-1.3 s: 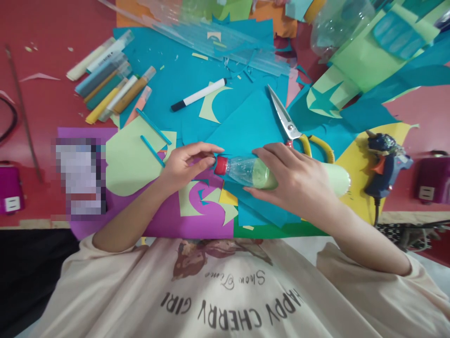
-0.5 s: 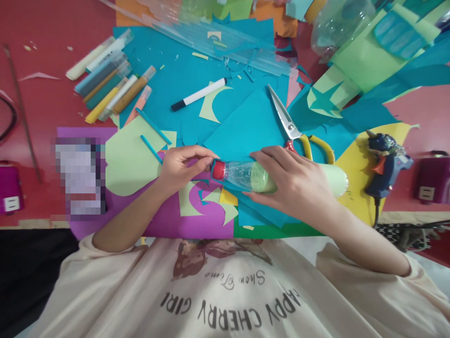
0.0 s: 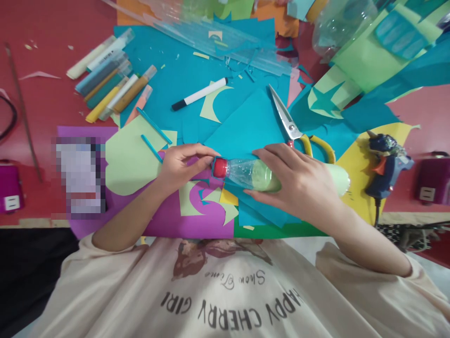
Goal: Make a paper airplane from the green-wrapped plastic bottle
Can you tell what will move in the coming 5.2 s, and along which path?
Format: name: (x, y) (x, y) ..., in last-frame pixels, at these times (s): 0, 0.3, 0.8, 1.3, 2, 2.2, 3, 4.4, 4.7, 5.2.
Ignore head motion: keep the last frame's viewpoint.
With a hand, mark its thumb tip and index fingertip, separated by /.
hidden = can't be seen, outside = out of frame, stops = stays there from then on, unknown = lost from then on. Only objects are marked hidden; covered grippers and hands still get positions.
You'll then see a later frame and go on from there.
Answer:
green-wrapped plastic bottle with red cap: (283, 176) (283, 174) (283, 173) (282, 172) (277, 169) (275, 170) (274, 170) (282, 167) stops
blue paper strip: (213, 165) (213, 164) (213, 163) (212, 163) (208, 162) (206, 164) (205, 163) (213, 152) stops
left hand: (215, 158)/(219, 158) (216, 160)/(222, 156) (216, 156)/(219, 154) (216, 155)/(217, 153) (226, 184)/(230, 140) (225, 185)/(231, 153) (227, 186)/(227, 155) (216, 152)/(211, 154) (219, 151)/(207, 158) (222, 155)/(205, 159)
right hand: (242, 187)/(252, 157) (243, 188)/(253, 155) (245, 187)/(255, 154) (244, 186)/(252, 154) (239, 182)/(248, 150) (235, 186)/(244, 153) (234, 190)/(245, 147) (241, 173)/(253, 147) (241, 173)/(251, 148) (242, 174)/(248, 149)

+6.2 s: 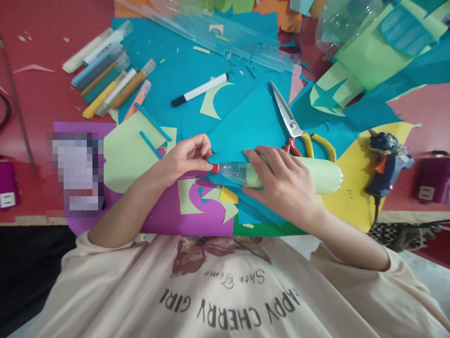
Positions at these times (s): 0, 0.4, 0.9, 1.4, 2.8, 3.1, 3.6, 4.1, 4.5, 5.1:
green-wrapped plastic bottle with red cap: (277, 174) (279, 169) (281, 167) (281, 166) (274, 170) (288, 155) (312, 99) (294, 13) (278, 32) (278, 32)
blue paper strip: (212, 163) (212, 155) (213, 153) (212, 155) (222, 162) (211, 147) (204, 136) (222, 143) stops
white marker pen: (203, 88) (203, 88) (203, 88) (203, 88) (203, 88) (203, 88) (203, 88) (203, 88) (194, 91) (297, 173)
black marker cap: (178, 100) (178, 100) (178, 100) (178, 100) (178, 100) (178, 100) (178, 100) (178, 100) (180, 97) (286, 168)
left hand: (213, 166)/(197, 156) (222, 161)/(198, 156) (220, 162)/(201, 163) (199, 140)/(207, 147) (231, 134)/(251, 150) (239, 145)/(242, 128) (206, 133)/(199, 117) (214, 147)/(225, 132) (216, 153)/(227, 135) (223, 160)/(227, 130)
right hand: (244, 176)/(243, 155) (241, 175)/(247, 150) (240, 175)/(250, 147) (240, 174)/(250, 147) (234, 178)/(242, 154) (243, 164)/(250, 137) (255, 129)/(264, 64) (228, 24)/outside (193, 85)/(190, 91) (277, 172)/(283, 167)

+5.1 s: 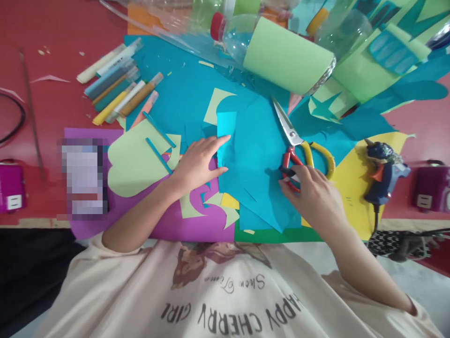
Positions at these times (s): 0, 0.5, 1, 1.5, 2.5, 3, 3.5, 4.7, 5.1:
blue paper strip: (226, 152) (229, 152) (230, 153) (230, 153) (233, 152) (234, 153) stops
white marker pen: (297, 179) (305, 151) (261, 128) (264, 126) (288, 118) (300, 144) (271, 159) (270, 161) (266, 162)
black marker cap: (287, 175) (296, 144) (251, 123) (255, 121) (245, 115) stops
scissors with red and yellow handles: (296, 140) (302, 129) stops
left hand: (225, 166)/(229, 137) (229, 164)/(233, 137) (230, 168)/(233, 138) (231, 168)/(233, 138) (232, 170)/(236, 138) stops
right hand: (278, 179)/(284, 173) (297, 150)/(292, 159) (254, 128)/(252, 129) (256, 126)/(257, 129) (281, 117)/(293, 79) (287, 125)/(275, 137) (251, 156)/(254, 160) (250, 155)/(255, 161) (245, 157)/(252, 162)

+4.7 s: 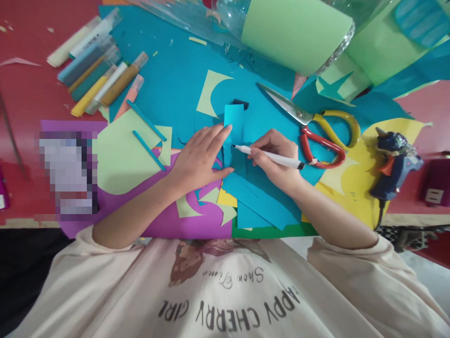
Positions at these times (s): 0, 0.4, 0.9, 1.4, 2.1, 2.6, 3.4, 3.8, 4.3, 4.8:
white marker pen: (269, 157) (265, 158) (264, 156) (263, 157) (270, 159) (275, 151) (272, 150) (277, 150) (279, 151) (270, 161)
right hand: (248, 149)/(253, 155) (242, 151)/(250, 156) (243, 151)/(248, 157) (240, 153)/(245, 158) (245, 153)/(252, 162) (252, 141)/(258, 152) (252, 144)/(256, 151) (256, 142)/(261, 151) (260, 145)/(263, 153) (245, 155)/(254, 164)

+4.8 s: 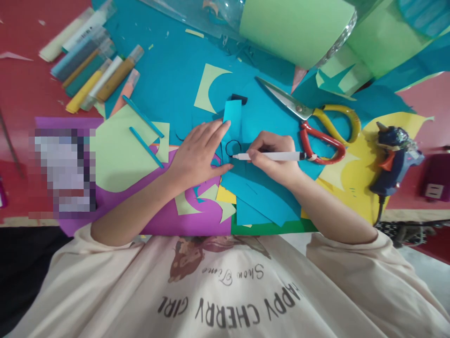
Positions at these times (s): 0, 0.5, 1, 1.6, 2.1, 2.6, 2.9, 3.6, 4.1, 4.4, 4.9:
blue paper strip: (232, 144) (232, 144) (232, 144) (232, 144) (230, 134) (232, 132) stops
white marker pen: (269, 157) (274, 153) (280, 147) (279, 148) (266, 159) (275, 150) (266, 156) (263, 156) (264, 157) (263, 158) (260, 160)
left hand: (230, 164)/(231, 124) (231, 164)/(233, 125) (232, 163)/(232, 124) (232, 163)/(232, 125) (232, 159)/(228, 120) (231, 164)/(230, 123) (230, 162)/(230, 122) (232, 164)/(230, 122) (233, 163)/(230, 122) (225, 152)/(229, 122) (226, 152)/(229, 122)
right hand: (244, 151)/(253, 160) (253, 146)/(259, 157) (257, 143)/(264, 152) (257, 142)/(264, 152) (248, 155)/(234, 153) (254, 142)/(249, 146) (242, 151)/(246, 155) (240, 151)/(244, 157) (241, 153)/(242, 156) (240, 154)/(241, 157) (237, 155)/(237, 159)

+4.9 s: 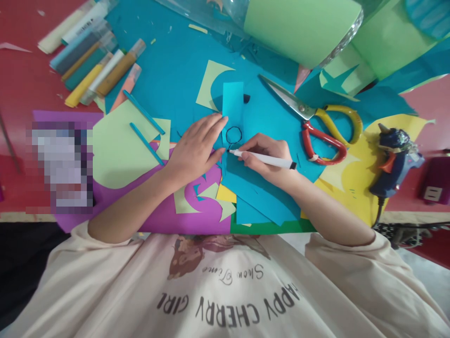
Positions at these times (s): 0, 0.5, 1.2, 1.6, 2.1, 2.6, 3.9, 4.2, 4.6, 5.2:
white marker pen: (262, 159) (261, 159) (262, 160) (263, 160) (269, 160) (272, 157) (273, 157) (284, 149) (284, 141) (275, 145)
left hand: (227, 150)/(230, 120) (227, 149)/(231, 120) (227, 150)/(231, 120) (228, 151)/(230, 120) (232, 169)/(233, 122) (229, 163)/(234, 121) (228, 169)/(235, 124) (229, 170)/(235, 124) (229, 167)/(241, 152) (228, 166)/(242, 149)
right hand: (239, 154)/(238, 157) (239, 156)/(237, 159) (237, 157)/(238, 165) (239, 159)/(240, 167) (245, 159)/(245, 170) (249, 153)/(245, 164) (251, 155)/(250, 167) (259, 144)/(257, 157) (256, 131)/(251, 133) (246, 139)/(248, 142)

